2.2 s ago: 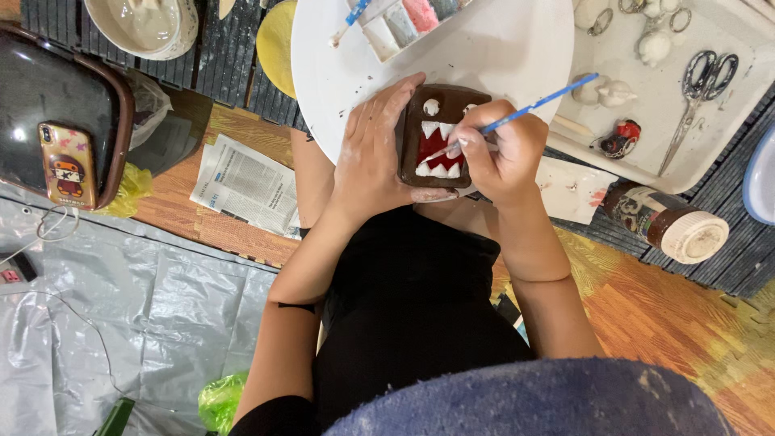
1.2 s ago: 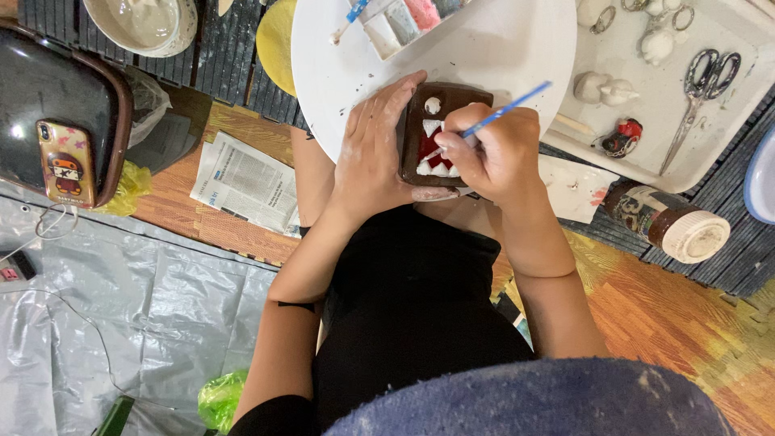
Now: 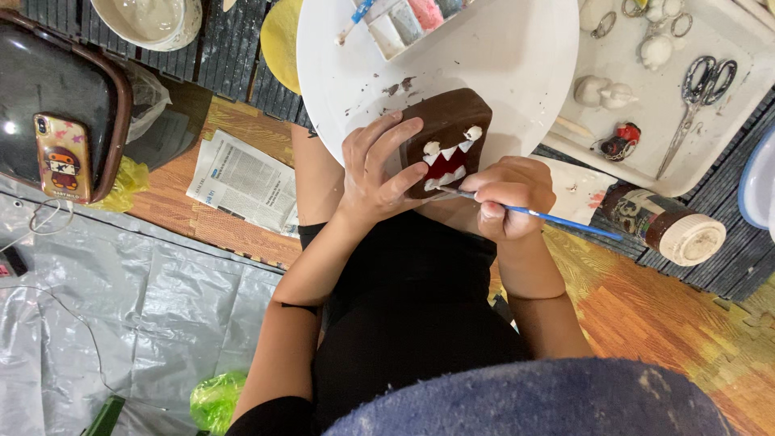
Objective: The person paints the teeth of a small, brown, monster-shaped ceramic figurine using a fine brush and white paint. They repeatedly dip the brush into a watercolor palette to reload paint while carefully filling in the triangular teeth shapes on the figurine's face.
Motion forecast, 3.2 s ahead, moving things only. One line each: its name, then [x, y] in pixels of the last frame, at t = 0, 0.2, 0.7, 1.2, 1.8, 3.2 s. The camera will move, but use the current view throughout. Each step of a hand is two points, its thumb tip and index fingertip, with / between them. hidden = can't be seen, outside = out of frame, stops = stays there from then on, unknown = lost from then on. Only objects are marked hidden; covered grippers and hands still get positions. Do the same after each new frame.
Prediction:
fine blue-handled paintbrush: [528, 212] [528, 206] [507, 231] [484, 240] [506, 230] [529, 174]
right hand: [485, 207]/[484, 186] [482, 191]/[484, 180] [467, 218]/[473, 192] [443, 225]/[456, 205] [470, 226]/[468, 199] [467, 176]/[480, 159]

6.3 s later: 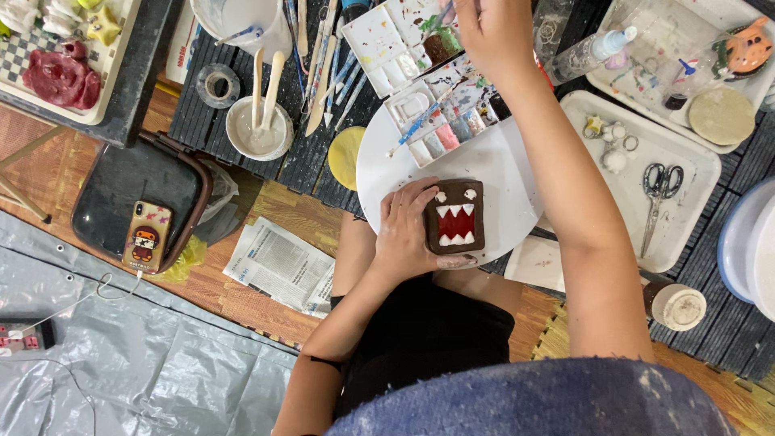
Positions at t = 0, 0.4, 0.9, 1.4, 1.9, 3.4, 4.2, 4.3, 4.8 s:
fine blue-handled paintbrush: [451, 10] [452, 16] [443, 16] [600, 134] [524, 256] [507, 239] [497, 236] [491, 235] [512, 233]
left hand: [472, 264]/[432, 188] [472, 262]/[433, 189] [473, 261]/[433, 189] [455, 258]/[433, 191] [445, 248]/[435, 220] [441, 244]/[435, 221] [444, 243]/[435, 220] [444, 242]/[435, 220] [452, 244]/[433, 218]
right hand: outside/[451, 0] outside/[461, 7] [428, 18]/[434, 17] [579, 130]/[572, 137] [503, 252]/[497, 249] [488, 238]/[480, 240] [473, 234]/[472, 240] [471, 233]/[472, 240] [490, 231]/[483, 235]

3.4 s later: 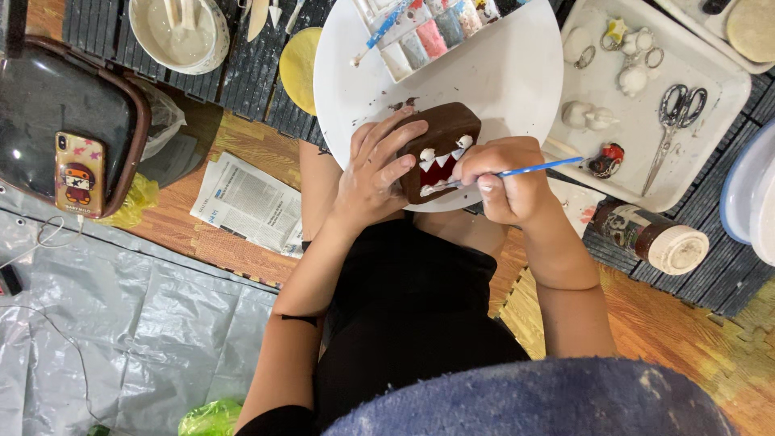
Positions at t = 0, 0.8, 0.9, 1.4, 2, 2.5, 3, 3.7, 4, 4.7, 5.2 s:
fine blue-handled paintbrush: [506, 173] [494, 169] [486, 169] [514, 165] [509, 174] [529, 141] [502, 138] [497, 136] [503, 136] [491, 142] [505, 143]
left hand: [423, 175]/[413, 152] [426, 173]/[413, 151] [426, 172]/[413, 151] [435, 176]/[410, 148] [433, 177]/[411, 139] [443, 182]/[417, 111] stops
right hand: [481, 173]/[471, 172] [462, 168]/[461, 173] [461, 167]/[460, 174] [485, 164]/[475, 167] [487, 173]/[476, 174] [508, 148]/[499, 150] [468, 143]/[470, 153] [470, 137]/[471, 147] [477, 137]/[477, 148] [456, 143]/[461, 153] [469, 143]/[470, 151]

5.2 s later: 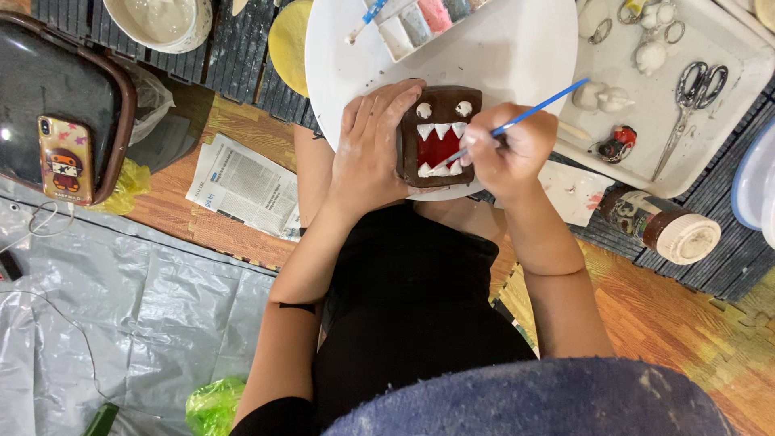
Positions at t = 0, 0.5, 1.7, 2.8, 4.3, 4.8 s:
brown monster figurine: [440, 136] [442, 135] [443, 138] [458, 145] [469, 84] [473, 95]
fine blue-handled paintbrush: [507, 125] [498, 125] [576, 143] [560, 135] [600, 74] outside
left hand: [442, 162]/[414, 87] [445, 160]/[416, 86] [453, 198]/[419, 93] [473, 196]/[419, 94] [470, 172]/[424, 6] [465, 165]/[429, 3]
right hand: [469, 125]/[470, 134] [471, 120]/[473, 132] [570, 132]/[570, 130] [565, 135]/[557, 126] [601, 68]/[591, 64] outside

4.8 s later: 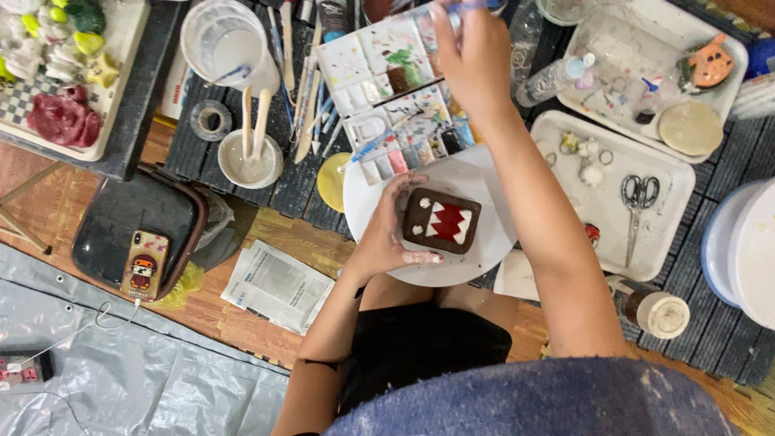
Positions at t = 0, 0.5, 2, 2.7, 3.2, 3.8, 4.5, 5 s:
fine blue-handled paintbrush: [458, 7] hidden [445, 60] [505, 226] [506, 230] [505, 231] [503, 231] [499, 245]

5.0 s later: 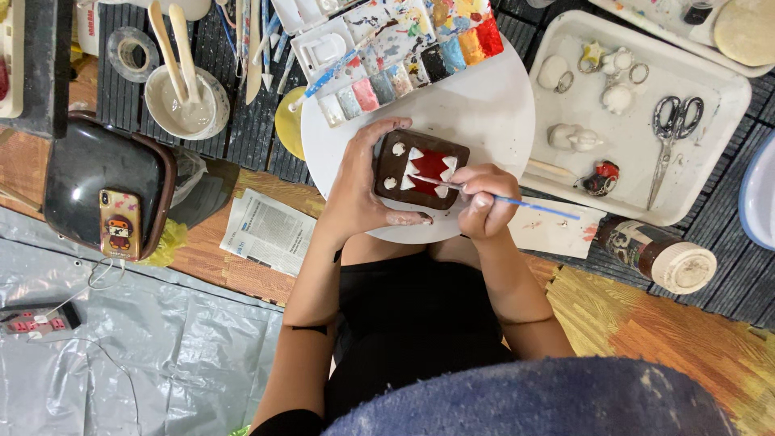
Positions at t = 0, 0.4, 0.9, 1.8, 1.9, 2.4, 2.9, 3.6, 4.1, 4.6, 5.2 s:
fine blue-handled paintbrush: [494, 197] [508, 200] [499, 203] [492, 211] [491, 212] [497, 217] [502, 213] [494, 205] [501, 185] [494, 173] [498, 177]
right hand: [482, 194]/[473, 183] [494, 197]/[486, 183] [479, 195]/[473, 187] [480, 210]/[469, 197] [476, 209]/[467, 197] [482, 214]/[473, 199] [485, 207]/[476, 196] [477, 201]/[471, 190] [482, 194]/[481, 179] [477, 171]/[476, 169] [485, 172]/[480, 171]

